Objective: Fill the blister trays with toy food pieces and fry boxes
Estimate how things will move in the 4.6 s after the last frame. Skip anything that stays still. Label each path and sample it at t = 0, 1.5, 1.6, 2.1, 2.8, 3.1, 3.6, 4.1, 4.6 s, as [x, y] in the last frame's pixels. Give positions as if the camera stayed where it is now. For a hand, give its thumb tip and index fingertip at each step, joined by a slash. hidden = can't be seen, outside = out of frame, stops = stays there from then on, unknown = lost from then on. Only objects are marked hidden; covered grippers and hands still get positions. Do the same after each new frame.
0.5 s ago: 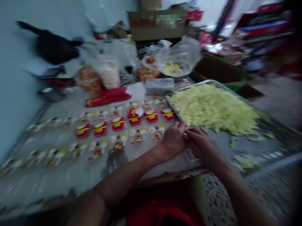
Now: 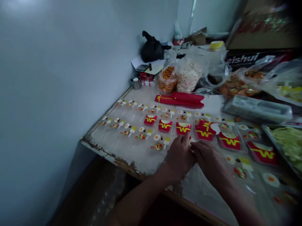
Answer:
red fry box: [192, 144] [136, 119] [137, 118] hidden hidden hidden hidden hidden hidden
red fry box: [208, 127] [208, 127] [208, 127] [208, 127] [208, 127] [208, 127] [212, 127] [219, 117] [300, 182]
short stack of red fry boxes: hidden hidden hidden [190, 94] [206, 88] [212, 96] [247, 180] [270, 205] [270, 205]
left hand: [198, 154]/[194, 133] [135, 118]/[136, 116] [134, 118]/[135, 117] [147, 107]/[147, 107] [208, 88]/[217, 83] [235, 94]/[246, 89] [214, 137]/[225, 122] [233, 124]/[246, 113] outside
right hand: [197, 150]/[191, 153] [139, 115]/[140, 117] [139, 116]/[139, 117] [193, 98]/[193, 101] [221, 93]/[217, 94] [243, 100]/[238, 101] [290, 191]/[285, 188] outside outside

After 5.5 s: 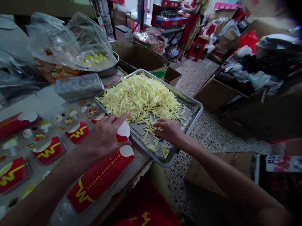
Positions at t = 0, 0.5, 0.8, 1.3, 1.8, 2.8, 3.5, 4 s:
red fry box: [122, 132] [121, 134] [118, 138] [129, 136] [129, 131] hidden [120, 115] [124, 122]
left hand: [131, 141]/[130, 113] [129, 142]/[129, 115] [123, 142]/[125, 119] [128, 138]/[135, 118] [133, 138]/[135, 115] [148, 114]/[145, 101] [130, 123]/[121, 101] [130, 131]/[125, 107]
right hand: [158, 129]/[155, 128] [161, 124]/[157, 123] [158, 129]/[153, 127] [159, 126]/[155, 128] [157, 122]/[157, 125] [141, 103]/[137, 99] [150, 126]/[150, 129] [152, 124]/[148, 125]

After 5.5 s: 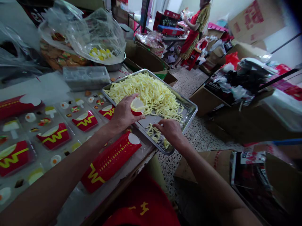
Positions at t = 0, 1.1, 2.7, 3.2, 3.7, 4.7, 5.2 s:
red fry box: [137, 107] [147, 119] hidden hidden hidden hidden hidden
red fry box: hidden hidden hidden hidden [128, 141] [136, 132] [145, 134]
left hand: [143, 117]/[139, 95] [146, 130]/[149, 109] unknown
right hand: [154, 124]/[158, 126] [150, 115]/[152, 117] unknown

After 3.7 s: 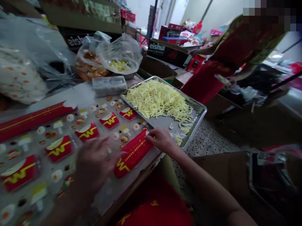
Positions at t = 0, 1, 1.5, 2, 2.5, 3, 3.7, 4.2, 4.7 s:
red fry box: [147, 136] [153, 129] [162, 130] [167, 130] [171, 122] [158, 123] [72, 167] [67, 162] [62, 157]
right hand: [147, 137]/[148, 140] [184, 118]/[182, 119] [185, 120]/[183, 120] [184, 120]/[183, 121] [181, 120]/[182, 121] [159, 116]/[156, 119] unknown

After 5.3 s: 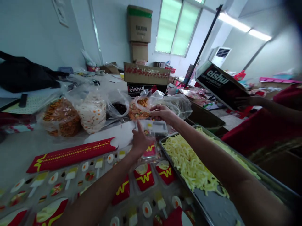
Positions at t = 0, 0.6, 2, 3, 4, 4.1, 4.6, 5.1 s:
clear blister pack filled with toy food: [148, 139] [159, 146] [206, 173] [205, 177] [197, 175] [200, 173] [208, 174] [208, 175]
left hand: [154, 138]/[137, 124] [166, 146]/[158, 131] [216, 176]/[198, 151] [219, 176]/[206, 158] [219, 177]/[210, 162] [222, 177]/[213, 163] [228, 177]/[214, 158] [228, 176]/[213, 157]
right hand: [150, 115]/[151, 111] [176, 117]/[173, 111] [234, 152]/[231, 144] [230, 155]/[225, 148] [216, 164]/[213, 152] [218, 165]/[214, 153] [238, 161]/[226, 147] [241, 156]/[227, 144]

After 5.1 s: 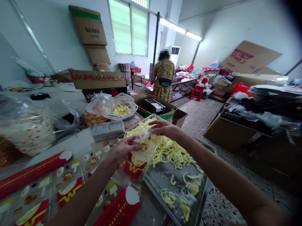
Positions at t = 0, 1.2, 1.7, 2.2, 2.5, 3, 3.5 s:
short stack of red fry boxes: [118, 208] [118, 208] [118, 208] [118, 208] [113, 218] [91, 212] [99, 200]
clear blister pack filled with toy food: [140, 153] [162, 121] [147, 133] stops
red fry box: hidden hidden hidden hidden [129, 204] [126, 201] [136, 189]
left hand: [144, 147]/[144, 138] [65, 186]/[71, 175] [57, 196]/[70, 183] [81, 196]/[82, 184] [128, 219]/[121, 187] [130, 211]/[131, 183] [138, 197]/[136, 169]
right hand: [152, 131]/[151, 125] [163, 131]/[165, 127] [145, 137]/[156, 133] [157, 152]/[166, 143] [188, 171]/[189, 166] [129, 203]/[129, 206] [142, 190]/[143, 192]

